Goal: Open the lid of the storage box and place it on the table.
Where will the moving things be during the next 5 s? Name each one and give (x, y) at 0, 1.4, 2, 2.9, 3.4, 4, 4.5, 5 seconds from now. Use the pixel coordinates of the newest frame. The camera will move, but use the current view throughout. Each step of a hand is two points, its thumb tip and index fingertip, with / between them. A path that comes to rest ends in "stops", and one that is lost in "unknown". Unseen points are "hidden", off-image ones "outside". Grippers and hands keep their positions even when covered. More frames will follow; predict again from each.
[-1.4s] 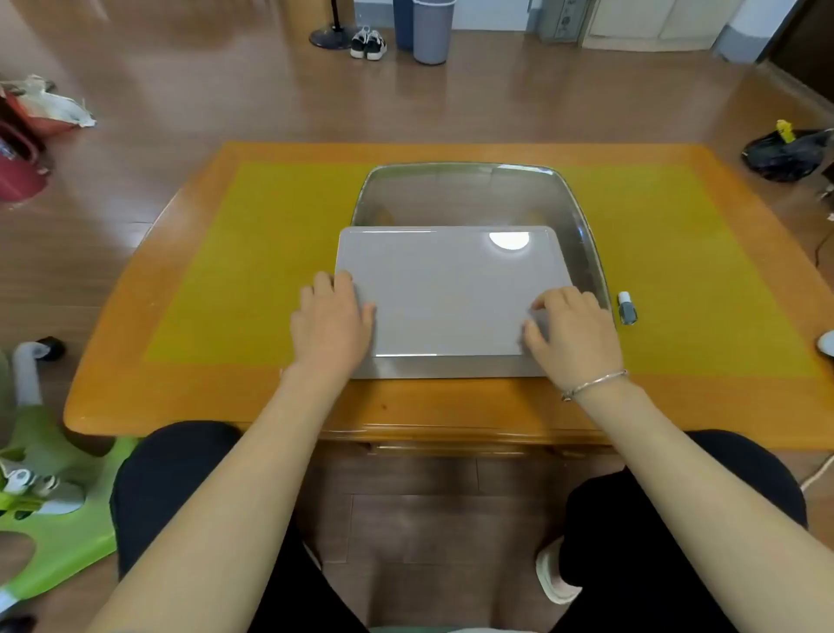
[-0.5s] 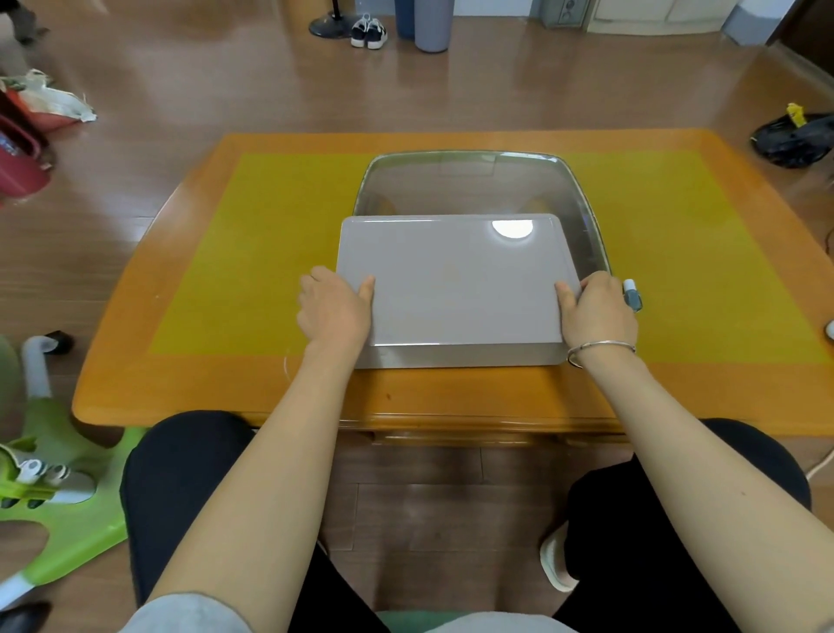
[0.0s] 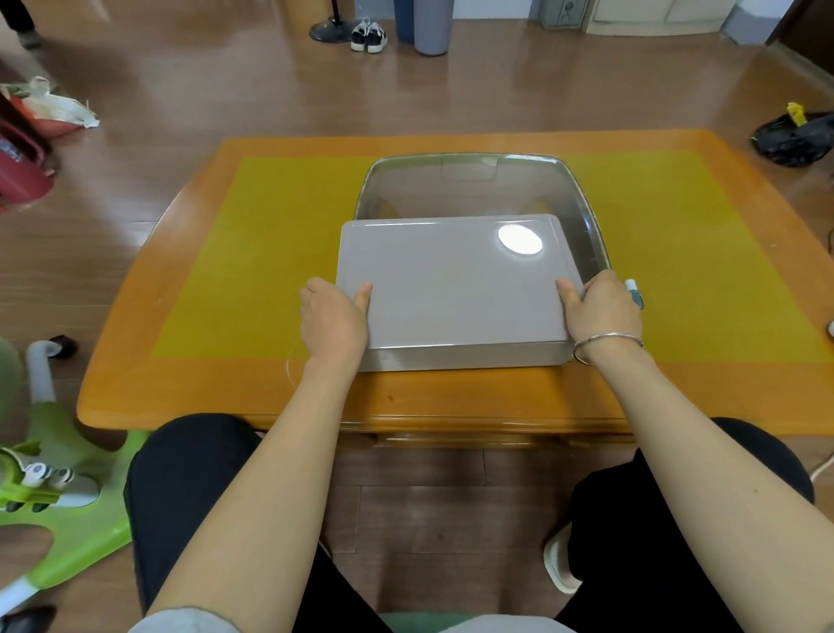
gray plastic lid: (457, 281) (464, 254) (578, 143) (539, 236) (521, 292) (442, 273) (291, 263) (250, 281)
left hand: (364, 282)/(323, 290) (360, 250)/(322, 262) (522, 176)/(530, 120) (472, 238)/(476, 240) (426, 312)/(437, 312) (345, 289)/(339, 243) (196, 290)/(194, 252) (159, 306)/(158, 266)
right hand: (564, 278)/(590, 290) (561, 254)/(575, 289) (670, 157)/(697, 158) (548, 302)/(562, 295) (596, 298)/(596, 326) (522, 269)/(512, 259) (439, 303)/(453, 281) (420, 308)/(435, 287)

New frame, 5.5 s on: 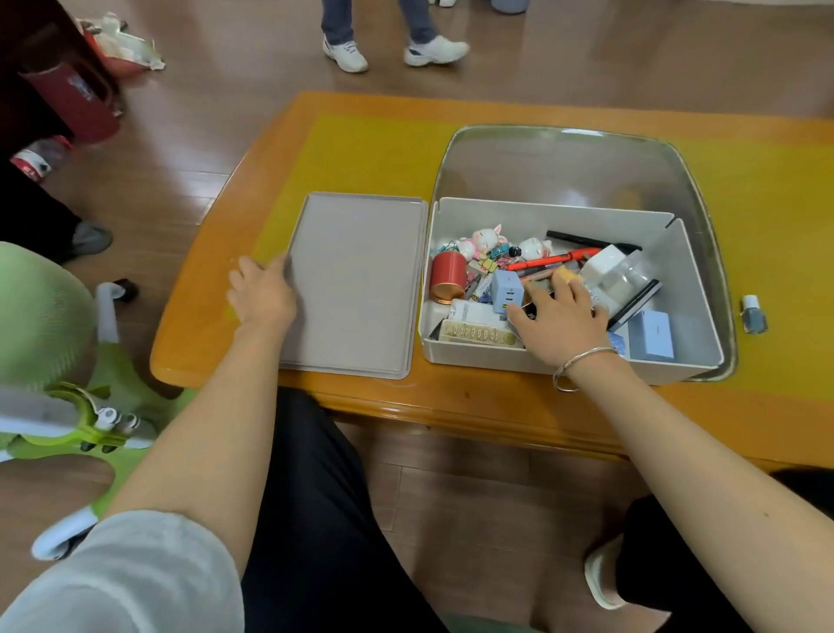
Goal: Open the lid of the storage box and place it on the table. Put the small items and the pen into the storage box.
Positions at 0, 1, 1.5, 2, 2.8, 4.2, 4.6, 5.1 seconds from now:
gray plastic lid: (354, 279) (317, 261) (316, 269) stops
gray storage box: (564, 287) (564, 287) (564, 287) (560, 288) (555, 288) (500, 326) (504, 319) (499, 316)
small dark bottle with white cap: (753, 315) (753, 315) (753, 315) (753, 315) (745, 322) (640, 274) (643, 263) (652, 266)
left hand: (270, 282)/(277, 254) (366, 301)/(335, 274) (359, 312)/(335, 290) (461, 269)/(440, 225) (443, 281)/(429, 221) (404, 305)/(385, 250) (404, 301)/(397, 265) (602, 318)/(592, 261)
right hand: (512, 304)/(526, 280) (512, 305)/(524, 280) (516, 304)/(529, 284) (627, 288)/(631, 266) (753, 338)/(739, 318) (646, 283)/(648, 270) (649, 271)/(647, 258) (655, 276)/(655, 259)

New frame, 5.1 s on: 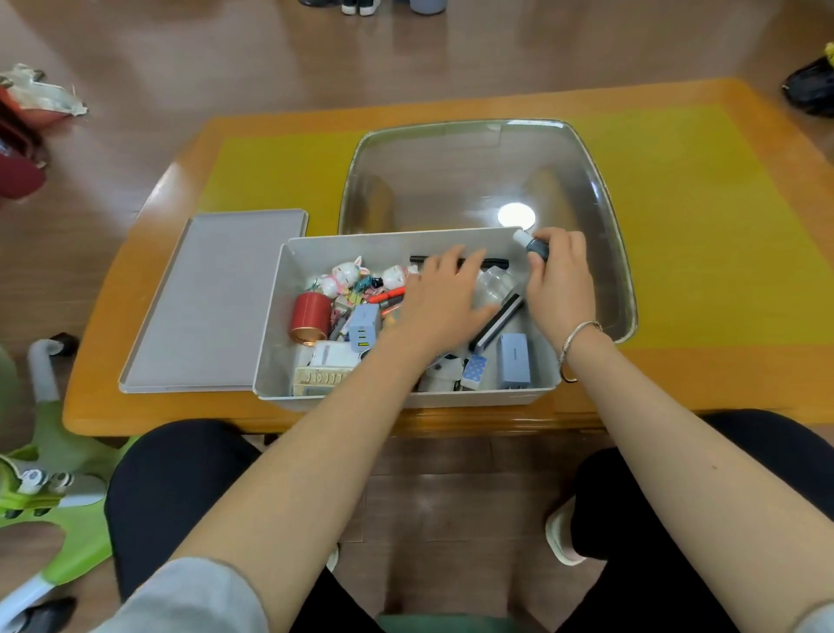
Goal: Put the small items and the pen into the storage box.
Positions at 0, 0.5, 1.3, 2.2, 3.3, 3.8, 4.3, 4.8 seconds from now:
small dark bottle with white cap: (532, 244) (531, 244) (534, 244) (533, 243) (531, 248) (499, 259) (483, 285) (494, 303)
red pen: (388, 295) (388, 295) (383, 296) (412, 277) (434, 295) (455, 311) stops
black pen: (460, 261) (460, 261) (468, 267) (437, 281) hidden hidden hidden hidden
small clear plastic jar: (493, 286) (488, 289) (403, 280) (397, 299) (373, 308) (388, 295) stops
slim black and silver case: (496, 322) (496, 322) (496, 322) (502, 358) stops
left hand: (496, 302)/(480, 247) (494, 296)/(490, 275) (494, 296)/(486, 252) (480, 347)/(514, 340) (501, 341)/(468, 321) (470, 265)/(460, 244) (478, 274)/(476, 263) (480, 280)/(480, 266)
right hand: (536, 253)/(536, 237) (535, 253)/(536, 236) (535, 254)/(536, 239) (536, 251)/(535, 237) (532, 254)/(530, 238) (500, 269)/(502, 256) (527, 260)/(526, 239) (530, 266)/(521, 273)

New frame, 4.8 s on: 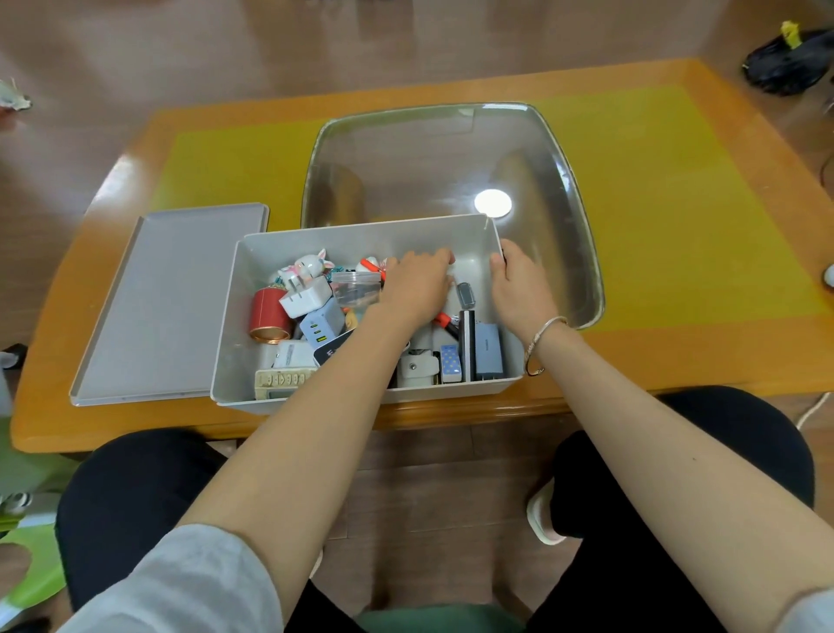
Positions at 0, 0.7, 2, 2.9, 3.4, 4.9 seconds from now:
gray storage box: (369, 311) (369, 311) (368, 312) (379, 312) (357, 306) (346, 307)
small dark bottle with white cap: (464, 292) (469, 270) (458, 270) stops
red pen: (414, 299) (409, 270) (402, 295) stops
white rabbit figurine with black hat: (370, 268) (370, 268) (370, 268) hidden hidden (405, 244)
small clear plastic jar: (354, 288) (354, 288) (354, 288) (355, 282) (302, 296) hidden
left hand: (447, 270)/(447, 255) (493, 298)/(475, 277) (484, 300)/(477, 280) (235, 323)/(222, 302) (212, 326)/(200, 299) (246, 262)/(231, 225)
right hand: (495, 253)/(487, 261) (498, 251)/(488, 259) (497, 252)/(486, 262) (352, 296)/(362, 268) (294, 316)/(309, 272) (384, 270)/(392, 234)

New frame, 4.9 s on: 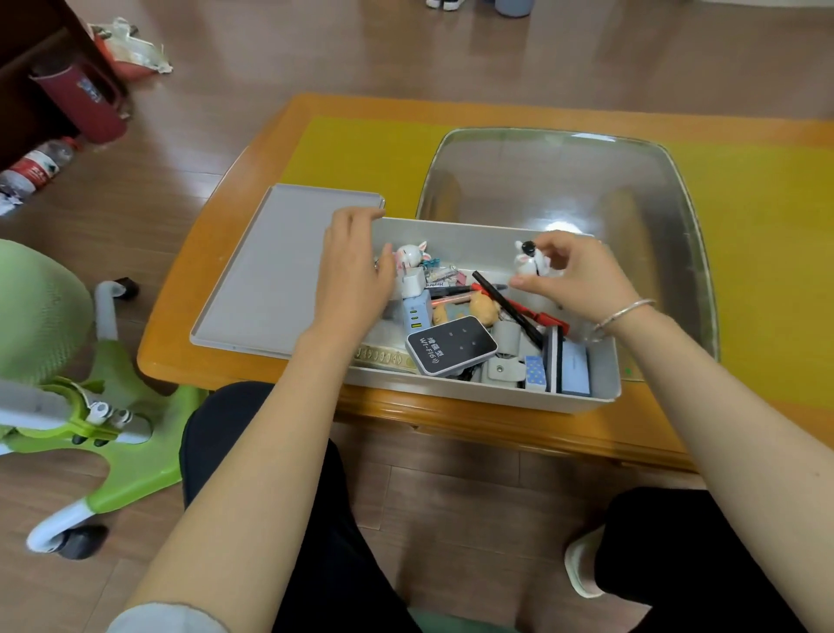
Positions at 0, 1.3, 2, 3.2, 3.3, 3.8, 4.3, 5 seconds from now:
red pen: (530, 313) (530, 313) (530, 313) (530, 313) (530, 313) (530, 313) (530, 313) (491, 266)
black pen: (507, 308) (507, 308) (507, 308) (507, 308) (507, 308) (507, 308) (507, 308) (481, 268)
white rabbit figurine with pastel ears: (409, 257) (436, 214) (516, 259) (465, 261) (469, 270) (416, 273) (430, 283) (342, 271)
white rabbit figurine with black hat: (532, 261) (556, 271) (583, 259) (568, 262) (563, 260) (503, 269) (461, 266) (354, 237)
left hand: (384, 249)/(379, 212) (448, 220)/(437, 207) (533, 264)/(523, 259) (476, 259)/(470, 258) (487, 281)/(481, 259) (440, 282)/(430, 272) (465, 294)/(456, 267) (367, 261)/(345, 241)
right hand: (508, 282)/(523, 249) (533, 281)/(553, 263) (581, 253)/(593, 235) (552, 263)/(572, 244) (546, 262)/(565, 243) (490, 276)/(512, 249) (475, 242)/(484, 251) (487, 274)/(499, 285)

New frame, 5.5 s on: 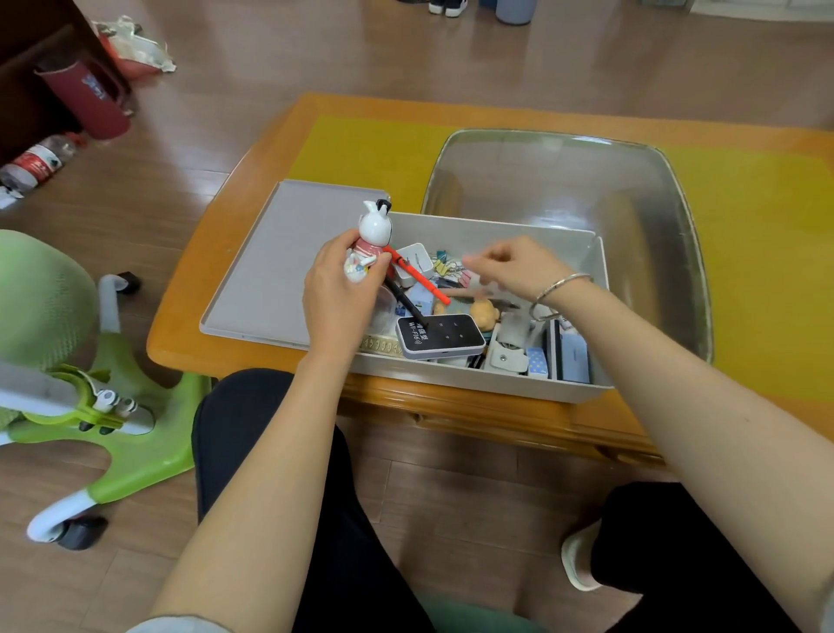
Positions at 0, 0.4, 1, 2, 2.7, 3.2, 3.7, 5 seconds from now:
white rabbit figurine with pastel ears: (357, 266) (351, 270) (354, 274) (371, 283) (338, 271) (344, 275) (316, 253) (348, 273)
white rabbit figurine with black hat: (374, 230) (366, 233) (369, 236) (386, 241) (347, 230) (355, 232) (326, 207) (362, 229)
slim black and silver case: (553, 350) (553, 350) (553, 350) (552, 370) (546, 315) (388, 268) (376, 267) (376, 267)
small light blue box: (573, 358) (573, 358) (573, 358) (573, 377) (572, 326) (389, 246) (395, 255) (395, 255)
thin pink brush: (460, 292) (488, 262) (419, 241) stops
left hand: (383, 255)/(361, 233) (376, 257)/(354, 235) (379, 260)/(356, 237) (398, 266)/(373, 241) (364, 253)/(340, 234) (369, 256)/(348, 236) (341, 233)/(322, 215) (376, 255)/(356, 232)
right hand: (460, 259)/(473, 275) (513, 236)/(501, 239) (540, 264)/(529, 253) (536, 348)/(544, 336) (537, 300)/(554, 291) (397, 256)/(414, 229) (490, 258)/(478, 253) (465, 303)/(465, 283)

